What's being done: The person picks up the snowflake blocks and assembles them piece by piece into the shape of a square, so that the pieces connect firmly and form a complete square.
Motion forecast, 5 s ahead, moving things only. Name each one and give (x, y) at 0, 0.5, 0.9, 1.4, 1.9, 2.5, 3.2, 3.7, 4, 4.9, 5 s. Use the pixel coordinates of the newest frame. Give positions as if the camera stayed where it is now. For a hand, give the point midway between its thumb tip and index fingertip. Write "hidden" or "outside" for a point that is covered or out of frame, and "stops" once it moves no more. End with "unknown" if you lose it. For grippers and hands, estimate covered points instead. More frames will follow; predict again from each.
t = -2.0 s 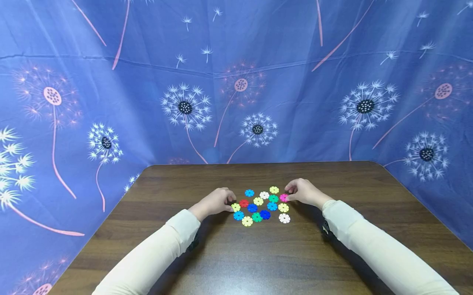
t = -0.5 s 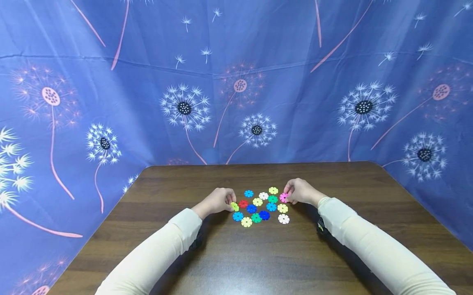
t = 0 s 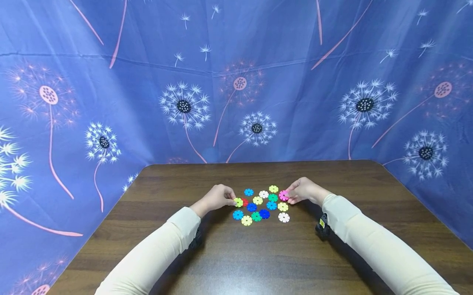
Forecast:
yellow snowflake block: (238, 202) (239, 194) (240, 188) (243, 188) (246, 188) (248, 189) (248, 191) (245, 190) (244, 190) stops
pink snowflake block: (284, 195) (282, 191) (278, 188) (268, 189) (260, 188) (257, 190) (255, 191) (254, 191) (253, 191) stops
left hand: (240, 205) (241, 196) (242, 190) (245, 189) (248, 189) (250, 190) (250, 192) (256, 192) stops
right hand: (291, 197) (289, 192) (285, 189) (275, 190) (268, 190) (264, 190) (261, 191) (261, 190) (260, 190) (265, 191) (267, 192)

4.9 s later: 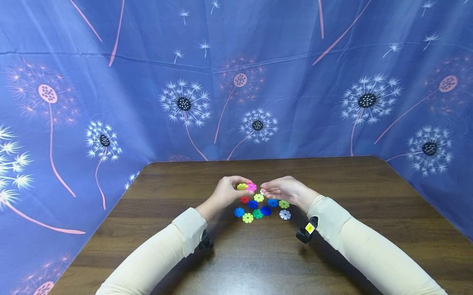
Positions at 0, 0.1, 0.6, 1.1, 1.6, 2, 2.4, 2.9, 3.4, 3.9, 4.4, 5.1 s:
white snowflake block: (285, 214) (285, 214) (285, 214) (285, 214) (285, 215) (285, 214) (285, 215) (285, 214) (284, 210) (279, 195) (269, 188) (263, 188)
right hand: (266, 189) (269, 189) (278, 200) (286, 205) (290, 214) (290, 217) (289, 217) (291, 219) (289, 211) (283, 195) (274, 190) (269, 189)

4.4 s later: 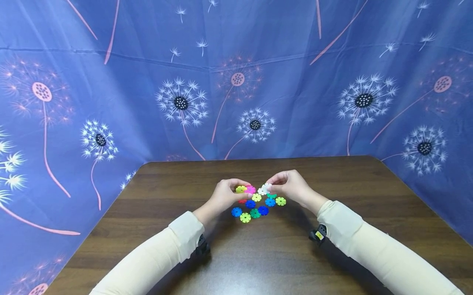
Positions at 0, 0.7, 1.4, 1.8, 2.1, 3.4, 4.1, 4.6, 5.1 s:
pink snowflake block: (251, 189) (253, 188) (253, 185) (251, 189) (247, 185) (241, 186) stops
white snowflake block: (266, 188) (260, 188) (260, 186) (258, 187) (255, 183) (251, 185) stops
right hand: (272, 189) (266, 188) (265, 186) (263, 187) (259, 185) (285, 203) (286, 205) (287, 204) (285, 198)

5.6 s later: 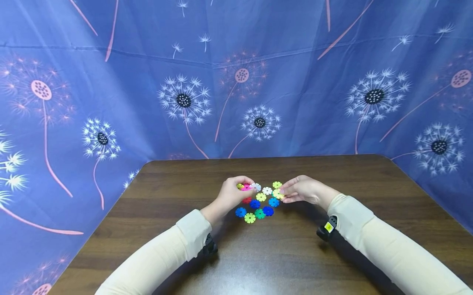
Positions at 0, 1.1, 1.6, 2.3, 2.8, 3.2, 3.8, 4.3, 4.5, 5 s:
yellow snowflake block: (279, 193) (268, 190) (267, 190) stops
left hand: (260, 190) (263, 191) (264, 191) (265, 192) (265, 192) (267, 193) stops
right hand: (284, 194) (275, 190) (273, 191) (273, 191) (275, 190) (275, 190) (273, 191) (272, 191) (273, 190) (276, 187)

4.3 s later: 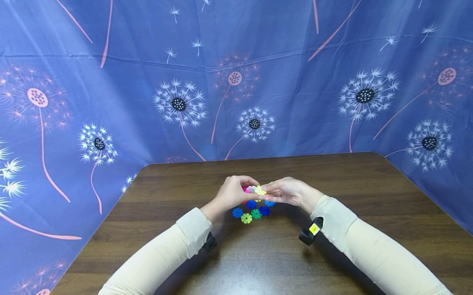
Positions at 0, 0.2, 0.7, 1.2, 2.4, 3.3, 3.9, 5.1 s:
green snowflake block: hidden hidden hidden (272, 194) (272, 195) (275, 193) (273, 185) (265, 186)
right hand: (267, 190) (268, 190) (271, 187) (278, 185) (278, 198) (279, 196) (277, 188) (270, 190)

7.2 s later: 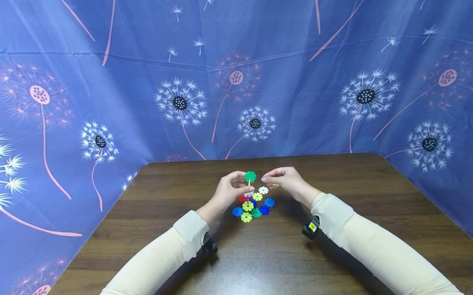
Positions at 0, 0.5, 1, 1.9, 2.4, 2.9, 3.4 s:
right hand: (267, 180) (272, 196) (272, 204) (274, 206) (273, 205) (275, 206) (276, 203)

